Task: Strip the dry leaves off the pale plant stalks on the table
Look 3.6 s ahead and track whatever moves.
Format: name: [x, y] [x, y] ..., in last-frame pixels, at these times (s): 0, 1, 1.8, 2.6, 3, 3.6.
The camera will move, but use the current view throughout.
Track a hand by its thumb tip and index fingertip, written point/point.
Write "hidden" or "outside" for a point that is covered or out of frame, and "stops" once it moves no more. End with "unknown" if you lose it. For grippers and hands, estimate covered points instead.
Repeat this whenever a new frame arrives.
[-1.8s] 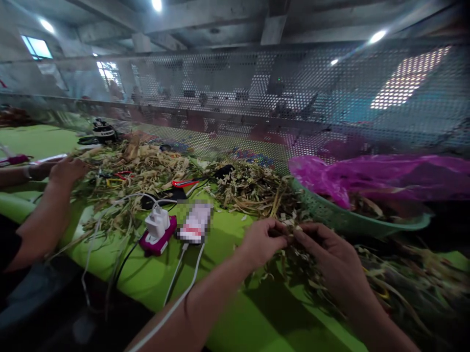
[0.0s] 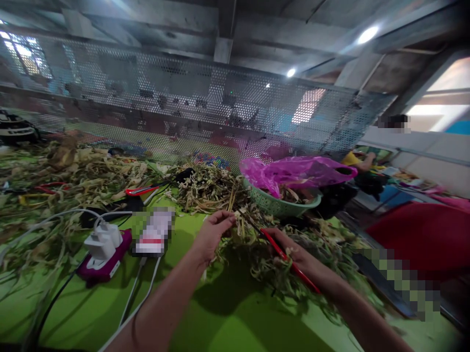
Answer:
red and yellow handled scissors: [279, 250] [270, 249] [273, 233] [282, 226] [267, 235] [284, 249]
pale stalk with dry leaves: [236, 221] [234, 225] [241, 228] [249, 226] [242, 221] [233, 219]
left hand: [238, 217]/[235, 219] [239, 219]/[235, 220] [244, 236]/[241, 219] [250, 229]/[243, 214] [240, 219]/[235, 216] [228, 213]/[226, 215]
right hand: [271, 256]/[259, 232] [258, 250]/[252, 241] [256, 233]/[257, 214] [262, 225]/[269, 210] [251, 230]/[255, 216] [267, 245]/[263, 240]

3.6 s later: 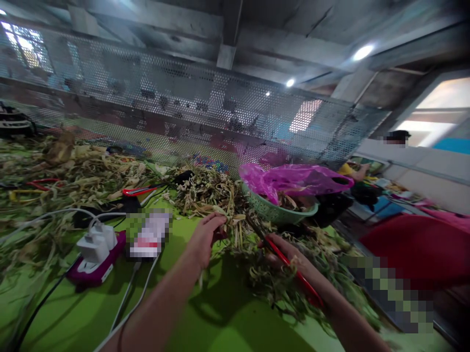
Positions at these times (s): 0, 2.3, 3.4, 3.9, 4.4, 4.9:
left hand: [228, 218]/[226, 220] [238, 228]/[235, 231] [234, 232]/[231, 235] [234, 228]/[235, 226] [239, 225]/[233, 228] [237, 229]/[232, 230]
right hand: [266, 252]/[261, 247] [266, 254]/[252, 240] [263, 263]/[258, 261] [265, 254]/[255, 246] unknown

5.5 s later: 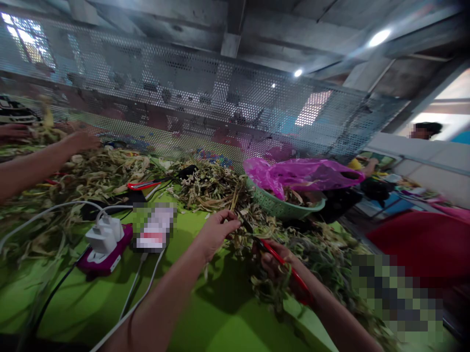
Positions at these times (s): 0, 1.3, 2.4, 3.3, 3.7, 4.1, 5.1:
red and yellow handled scissors: [278, 257] [286, 238] stops
pale stalk with dry leaves: [239, 226] [247, 229] [251, 229] [244, 230] [248, 228] [246, 230] [242, 226]
left hand: [243, 223]/[237, 225] [246, 235]/[246, 226] [250, 233]/[246, 233] [244, 225]/[237, 224] [248, 232]/[242, 232] stops
right hand: [261, 253]/[255, 252] [257, 221]/[256, 227] [261, 224]/[260, 226] [256, 235]/[254, 232] [253, 230]/[251, 233] [254, 230]/[254, 225] [256, 228]/[252, 223]

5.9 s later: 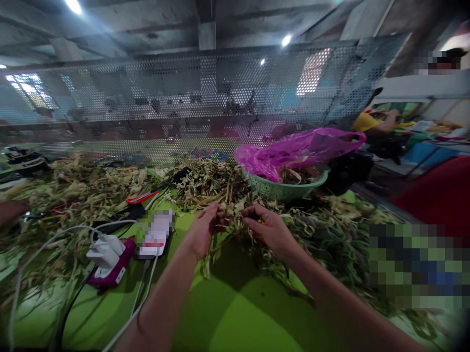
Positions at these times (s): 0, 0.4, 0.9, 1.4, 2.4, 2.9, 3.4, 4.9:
pale stalk with dry leaves: [232, 217] [232, 216] [233, 217] [231, 217] [236, 220] [236, 218] [240, 217] [236, 171]
left hand: [219, 205]/[224, 210] [228, 212]/[226, 213] [232, 214]/[227, 217] [231, 212]/[227, 211] [237, 220]/[231, 217] [240, 220]/[237, 213] [238, 231]/[241, 223] [273, 291]/[275, 289]
right hand: [243, 220]/[242, 218] [241, 221]/[240, 218] [239, 222]/[237, 220] [241, 220]/[236, 217] [239, 223]/[243, 227] [238, 225]/[242, 230] [243, 220]/[243, 214] [233, 176]/[231, 172]

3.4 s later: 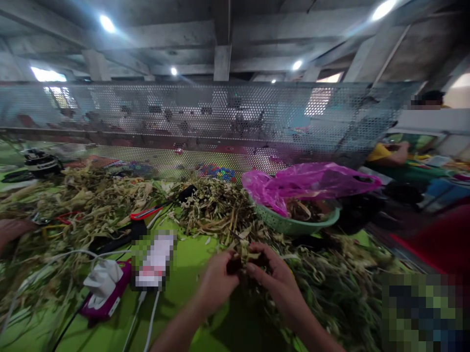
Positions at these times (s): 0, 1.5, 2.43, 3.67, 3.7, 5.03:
pale stalk with dry leaves: [245, 255] [243, 205] hidden hidden hidden hidden
left hand: [242, 271]/[245, 262] outside [249, 304]/[251, 294] [221, 241]/[225, 247] [220, 241]/[224, 247] [234, 249]/[229, 247]
right hand: [248, 263]/[248, 253] [240, 210]/[239, 203] [253, 261]/[243, 256] [248, 254]/[238, 255] [249, 254]/[239, 255] [260, 260]/[250, 255]

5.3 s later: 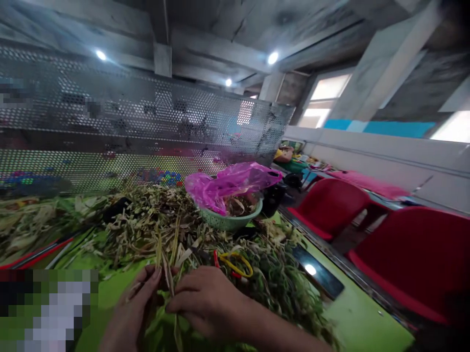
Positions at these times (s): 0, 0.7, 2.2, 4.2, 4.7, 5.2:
bunch of pale leafy stalks: [166, 276] [161, 283] [164, 267] hidden hidden [140, 263]
left hand: [167, 277]/[161, 267] [163, 279]/[163, 272] [173, 273]/[178, 266] unknown
right hand: [188, 308]/[168, 314] [186, 308]/[165, 314] [195, 239]/[201, 239] [123, 194]/[120, 192] unknown

